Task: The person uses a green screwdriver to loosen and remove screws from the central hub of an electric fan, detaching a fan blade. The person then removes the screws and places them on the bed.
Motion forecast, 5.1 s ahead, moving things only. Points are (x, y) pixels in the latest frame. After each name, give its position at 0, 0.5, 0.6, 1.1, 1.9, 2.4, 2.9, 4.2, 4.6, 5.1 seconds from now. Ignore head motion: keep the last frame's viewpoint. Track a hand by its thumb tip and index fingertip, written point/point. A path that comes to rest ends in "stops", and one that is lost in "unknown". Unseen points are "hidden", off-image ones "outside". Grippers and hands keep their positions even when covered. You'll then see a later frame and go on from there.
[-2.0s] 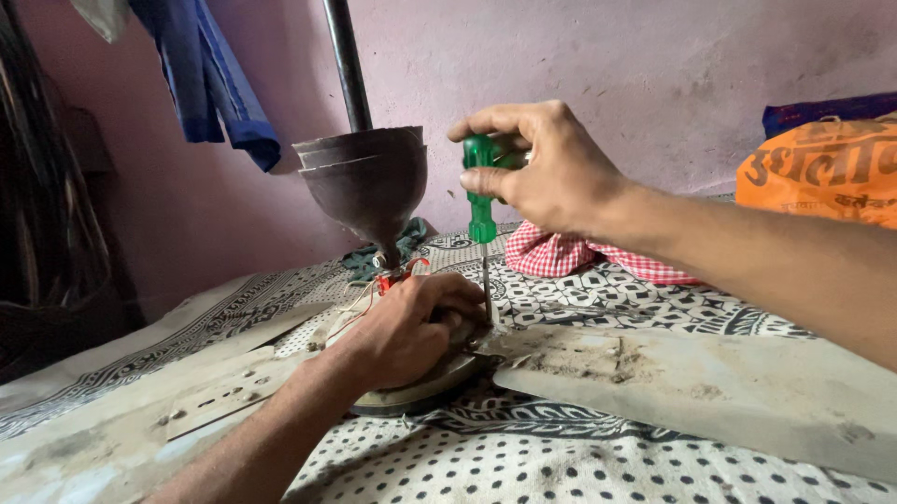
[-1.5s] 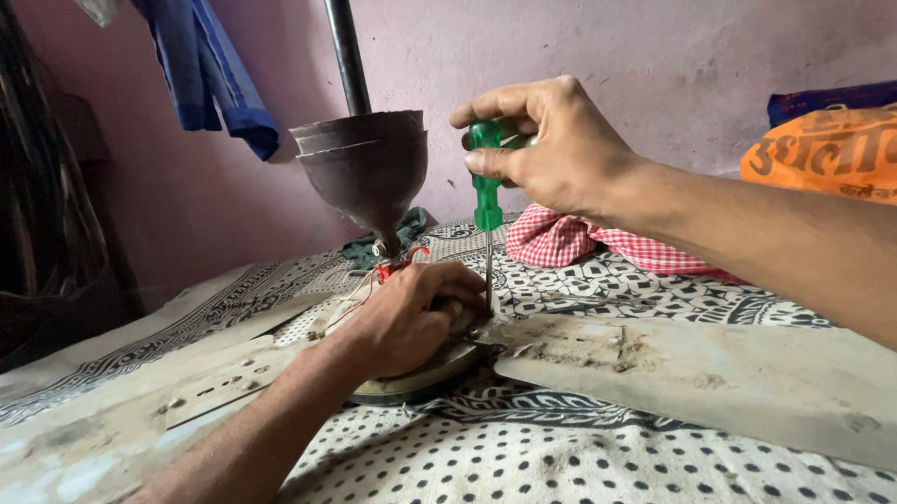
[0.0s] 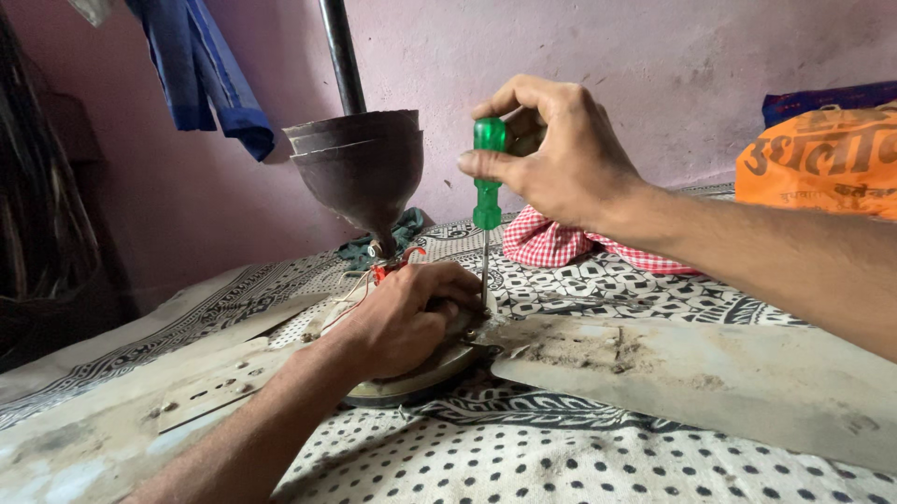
right hand: (467, 161)/(480, 126) (459, 173)/(462, 123) (465, 171)/(454, 125) (468, 168)/(463, 113) (462, 165)/(462, 127) (475, 156)/(476, 125) (463, 168)/(463, 126) (466, 165)/(482, 128) (456, 167)/(461, 129) (473, 171)/(474, 124)

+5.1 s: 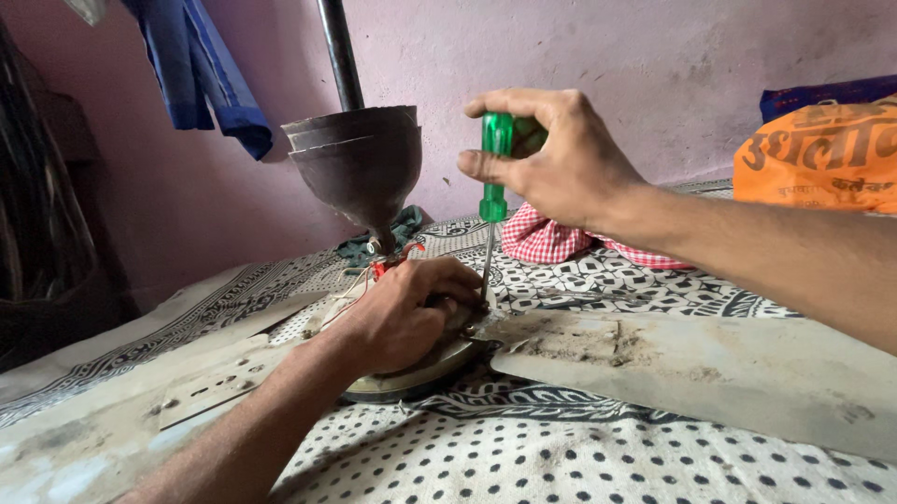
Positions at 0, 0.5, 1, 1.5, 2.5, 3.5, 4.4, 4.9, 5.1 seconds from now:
right hand: (472, 166)/(472, 119) (463, 166)/(460, 119) (465, 155)/(472, 128) (454, 166)/(473, 122) (480, 162)/(473, 114) (471, 156)/(462, 118) (456, 161)/(456, 121) (469, 145)/(474, 122) (472, 143)/(489, 108)

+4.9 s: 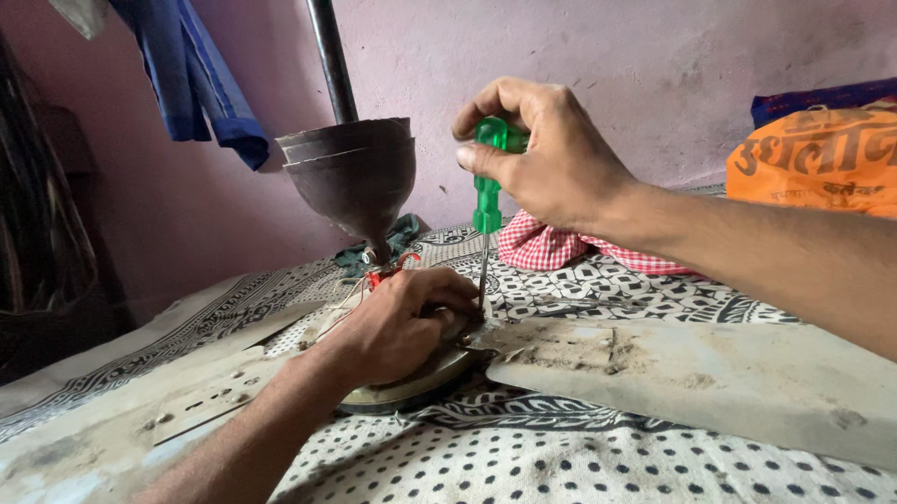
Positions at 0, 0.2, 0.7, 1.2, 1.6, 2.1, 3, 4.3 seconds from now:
right hand: (460, 154)/(464, 131) (462, 152)/(478, 117) (456, 160)/(478, 132) (457, 162)/(482, 123) (460, 163)/(488, 127) (445, 171)/(455, 125) (465, 160)/(485, 125) (475, 161)/(470, 121)

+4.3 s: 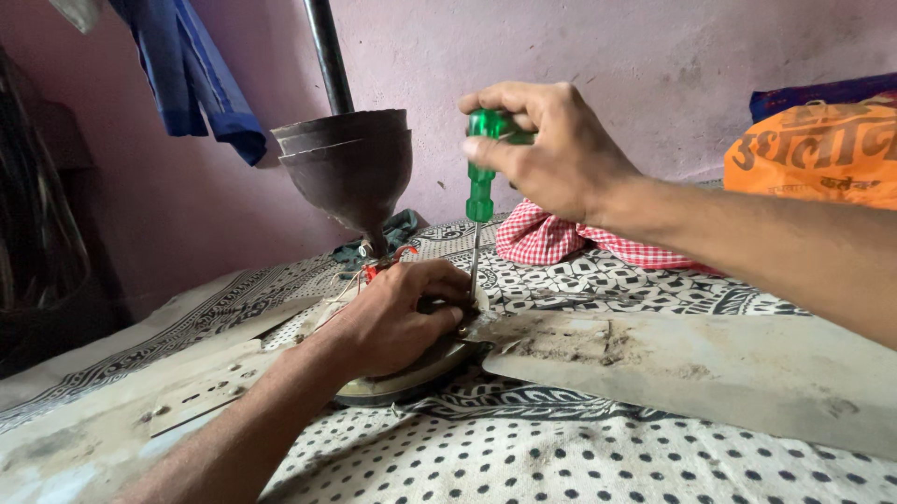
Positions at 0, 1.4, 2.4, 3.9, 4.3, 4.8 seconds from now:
green-handled screwdriver: (479, 204) (516, 174) (576, 307) stops
small metal screw: hidden hidden hidden (560, 241) (583, 275) hidden
right hand: (472, 156)/(468, 117) (499, 147)/(490, 108) (558, 300)/(524, 319) (568, 241)/(566, 246) (596, 280)/(582, 271) (582, 311)/(579, 305)

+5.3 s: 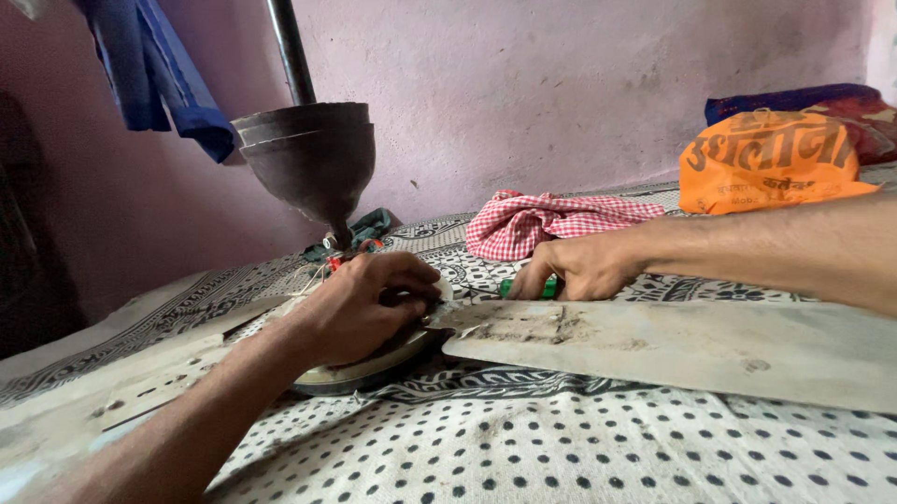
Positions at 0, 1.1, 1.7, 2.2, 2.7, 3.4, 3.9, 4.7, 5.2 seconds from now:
small metal screw: hidden (535, 263) hidden hidden (317, 423) (307, 429) (303, 432) (308, 457) (320, 437)
left hand: (419, 306)/(436, 280) (419, 312)/(437, 284) (423, 311)/(428, 285) (343, 332)/(349, 287) (320, 336)/(335, 299) (337, 342)/(345, 299) (326, 342)/(339, 300) (316, 333)/(332, 301) (319, 336)/(335, 295)
right hand: (546, 332)/(511, 322) (535, 248)/(530, 260) (444, 312)/(418, 323) (347, 378)/(303, 383) (357, 408)/(258, 401) (325, 421)/(273, 418) (320, 427)/(282, 414) (327, 470)/(295, 457) (300, 404)/(296, 433)

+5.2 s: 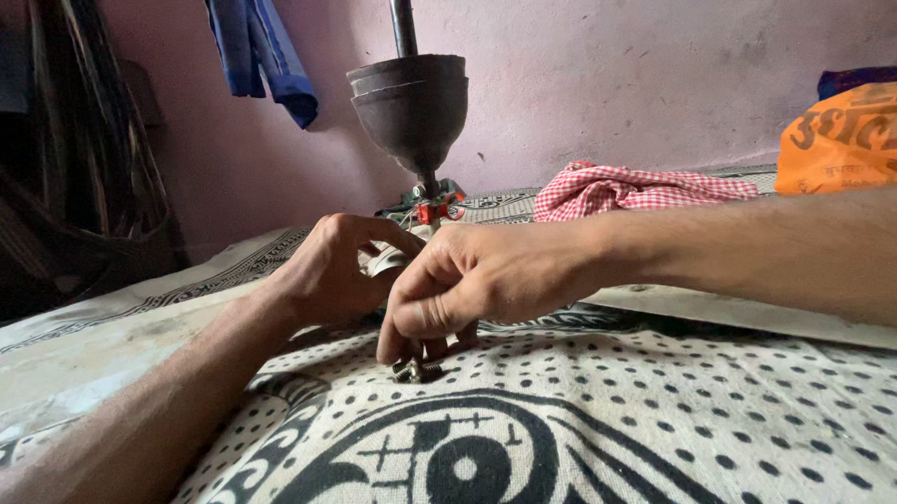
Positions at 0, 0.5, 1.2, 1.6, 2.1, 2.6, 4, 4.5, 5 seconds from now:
green-handled screwdriver: (659, 249) (659, 249) (659, 249) (659, 249) (659, 249) (659, 249) (641, 173) (612, 143) (591, 137)
left hand: (403, 285)/(419, 249) (400, 287)/(416, 249) (403, 287)/(413, 251) (409, 291)/(418, 256) (429, 268)/(452, 239) (482, 267)/(491, 241) (525, 251)/(521, 223) (484, 276)/(491, 254) (471, 280)/(483, 247)
right hand: (401, 336)/(391, 365) (401, 341)/(399, 367) (431, 354)/(393, 338) (418, 345)/(397, 346) (473, 271)/(465, 274) (573, 234)/(564, 232) (596, 177)/(592, 168) (565, 131)/(569, 99) (540, 123)/(545, 105)

